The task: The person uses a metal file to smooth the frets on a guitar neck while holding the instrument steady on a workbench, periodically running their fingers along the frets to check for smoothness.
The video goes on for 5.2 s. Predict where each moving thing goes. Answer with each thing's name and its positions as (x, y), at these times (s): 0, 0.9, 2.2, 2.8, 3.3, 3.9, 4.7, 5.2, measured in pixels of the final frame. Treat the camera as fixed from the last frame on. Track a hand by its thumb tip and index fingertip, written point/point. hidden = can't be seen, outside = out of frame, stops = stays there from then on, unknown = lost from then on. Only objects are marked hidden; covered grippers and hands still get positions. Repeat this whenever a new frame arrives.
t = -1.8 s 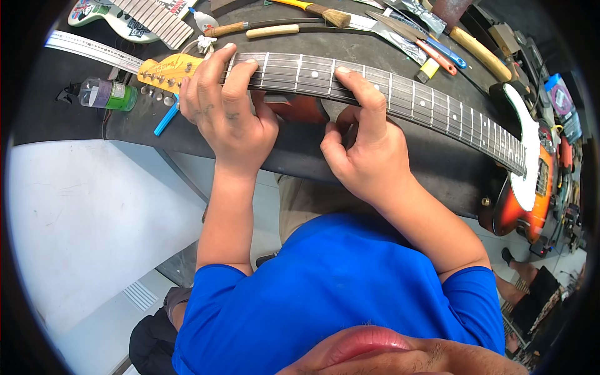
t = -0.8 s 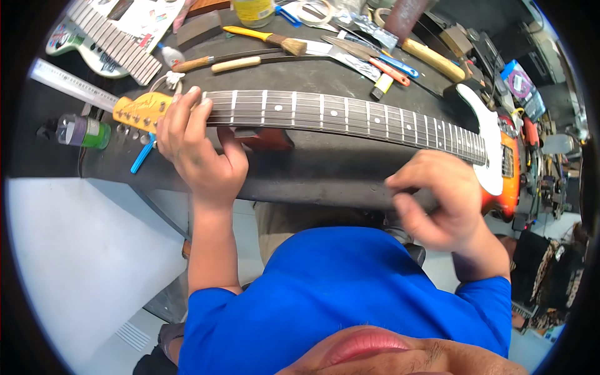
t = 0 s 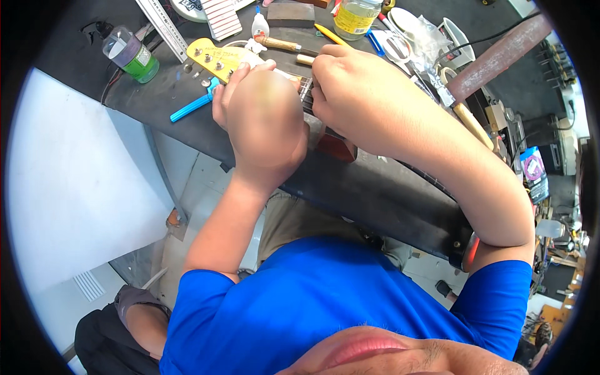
sunburst electric guitar: (422, 174) (420, 159) (419, 174) (420, 176) (420, 177) (420, 172) (374, 137) (373, 137)
yellow-handled metal file: hidden hidden hidden (433, 99) (445, 93) (442, 79) (350, 103) (350, 104)
left hand: (290, 113)/(299, 81) (286, 113)/(294, 76) (275, 112)/(278, 75) (267, 119)/(277, 76) (263, 115)/(274, 73) (268, 120)/(282, 75) (283, 117)/(293, 83) (280, 116)/(282, 75)
right hand: (329, 95)/(339, 91) (433, 102)/(435, 98) (401, 146)/(406, 129) (445, 107)/(448, 104) (444, 98)/(444, 98) (445, 86)/(439, 80) (388, 125)/(349, 90) (384, 125)/(346, 92)

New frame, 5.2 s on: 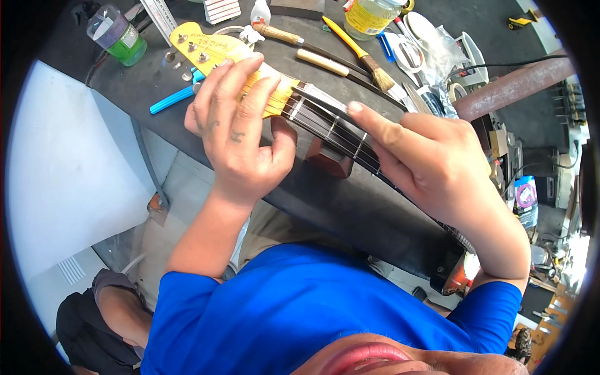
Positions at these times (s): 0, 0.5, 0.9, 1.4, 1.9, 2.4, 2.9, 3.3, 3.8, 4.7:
sunburst electric guitar: (370, 157) (376, 161) (362, 154) (359, 153) (365, 154) (373, 159) (376, 163) (355, 149) (365, 154) (394, 166)
yellow-handled metal file: (349, 118) (356, 122) (337, 108) (335, 107) (346, 113) (356, 121) (363, 128) (329, 108) (342, 114) (438, 114)
left hand: (268, 119)/(274, 75) (262, 118)/(262, 70) (264, 116)/(263, 69) (259, 116)/(262, 66) (267, 117)/(267, 69) (264, 118)/(267, 66) (265, 119)/(268, 67) (259, 119)/(260, 67) (258, 115)/(260, 63) (271, 124)/(267, 74)
right hand: (384, 144)/(347, 105) (385, 149)/(349, 107) (379, 140)/(341, 102) (375, 137)/(337, 100) (380, 141)/(342, 105) (386, 147)/(349, 107) (388, 149)/(352, 114) (371, 135)/(335, 101) (382, 141)/(346, 106) (443, 125)/(424, 84)

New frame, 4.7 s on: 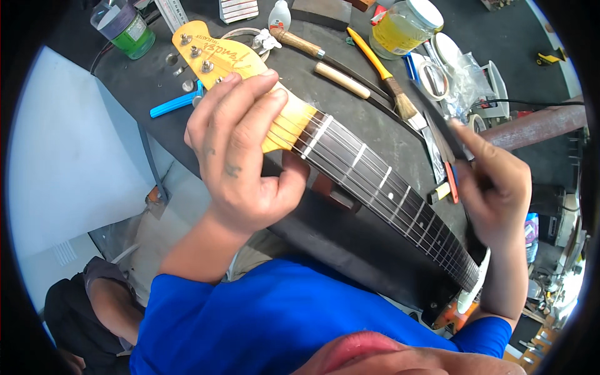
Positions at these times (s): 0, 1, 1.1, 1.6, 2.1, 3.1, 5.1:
sunburst electric guitar: (408, 212) (417, 218) (408, 212) (412, 211) (421, 214) stops
yellow-handled metal file: (457, 150) (445, 165) stops
left hand: (279, 145)/(281, 91) (294, 145)/(309, 111) (286, 149)/(311, 115) (294, 142)/(322, 117) (293, 140)/(324, 118) (291, 137)/(342, 117) (295, 138)/(320, 128)
right hand: (463, 166)/(451, 122) (448, 208)/(462, 169) (431, 264)/(458, 220) (385, 230)/(407, 206) (390, 220)/(410, 201) (390, 221)/(411, 195) (392, 222)/(400, 196)

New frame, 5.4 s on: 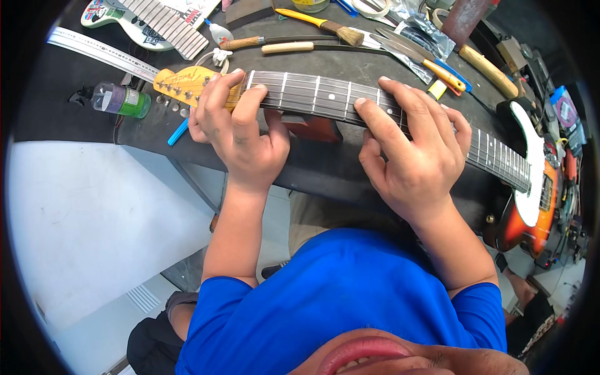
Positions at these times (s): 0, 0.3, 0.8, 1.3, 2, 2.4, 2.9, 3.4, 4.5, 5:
sunburst electric guitar: (405, 114) (410, 118) (416, 121) (419, 123) (432, 130) (433, 132) (432, 135) (430, 137) (428, 134) (389, 116)
red-handled metal file: hidden hidden hidden hidden hidden hidden hidden hidden (422, 66) (446, 71)
blue-handled metal file: (435, 60) (435, 60) (435, 60) (435, 60) (435, 60) (435, 60) (433, 63) (433, 63) hidden (452, 82)
left hand: (268, 108)/(263, 87) (227, 111)/(228, 98) (230, 86)/(219, 87) (227, 93)/(221, 95) (239, 104)/(235, 94) (241, 112)/(234, 93) (260, 129)/(239, 106) (255, 127)/(238, 104) (257, 132)/(238, 106) (272, 129)/(247, 110)
right hand: (384, 134)/(366, 103) (377, 151)/(378, 104) (373, 153)/(379, 104) (370, 159)/(380, 101) (508, 95)/(505, 73) (466, 73)/(461, 61) (450, 71)/(439, 58) (437, 65)/(443, 58) (442, 82)/(444, 76) (462, 71)/(465, 68)

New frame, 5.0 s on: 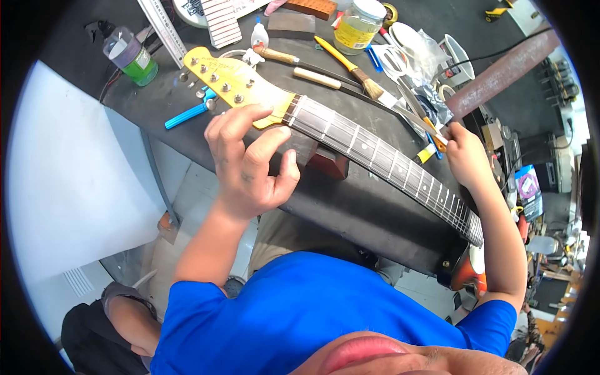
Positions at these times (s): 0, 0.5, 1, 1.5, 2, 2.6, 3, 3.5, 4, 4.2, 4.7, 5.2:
sunburst electric guitar: (398, 170) (384, 164) (370, 161) (373, 164) (379, 167) (380, 165) (363, 160) (373, 163) (378, 166) (371, 165) stops
red-handled metal file: (433, 137) (353, 128) (350, 142) (329, 121) (350, 135) (349, 133) (316, 118) (335, 125) (349, 139) (330, 125) (318, 119) (326, 123)
left hand: (286, 149)/(281, 125) (285, 128)/(282, 95) (281, 129)/(281, 96) (278, 129)/(258, 76) (279, 132)/(251, 73) (276, 135)/(250, 71) (276, 130)/(249, 74) (279, 133)/(252, 71) (279, 135)/(247, 75) stops
right hand: (447, 140)/(450, 138) (400, 160)/(366, 121) (401, 177)/(355, 133) (398, 159)/(347, 120) (403, 169)/(357, 129) (403, 168)/(353, 128) (386, 158)/(333, 121) (395, 162)/(343, 122) (398, 173)/(350, 131) (392, 163)/(341, 125) (389, 161)/(335, 122) (391, 164)/(336, 123)

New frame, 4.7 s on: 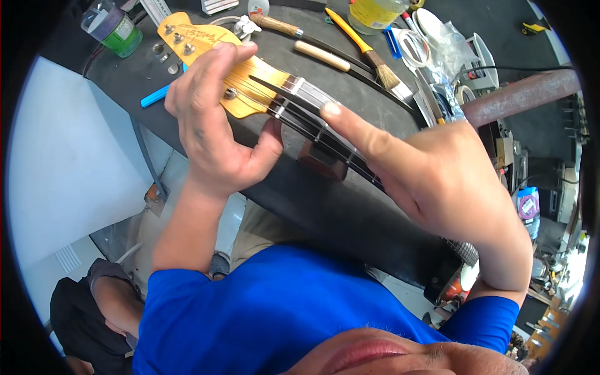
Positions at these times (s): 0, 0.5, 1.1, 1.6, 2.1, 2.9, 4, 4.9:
sunburst electric guitar: (375, 175) (377, 178) (393, 172) (452, 224) (429, 205) (418, 185) (420, 189) (417, 191)
red-handled metal file: (321, 112) (331, 119) (450, 112) (443, 117) stops
left hand: (267, 119)/(228, 43) (269, 121)/(229, 45) (266, 141)/(261, 84) (208, 66)/(220, 63) (213, 69)/(217, 69) (262, 76)/(265, 73) (288, 124)/(303, 91) (258, 90)/(275, 70)
right hand: (400, 172)/(342, 118) (402, 176)/(344, 119) (457, 124)/(458, 112) (484, 263)/(488, 262) (472, 257)/(477, 257) (462, 233)/(475, 241) (413, 230)/(433, 221) (374, 182)/(394, 163)

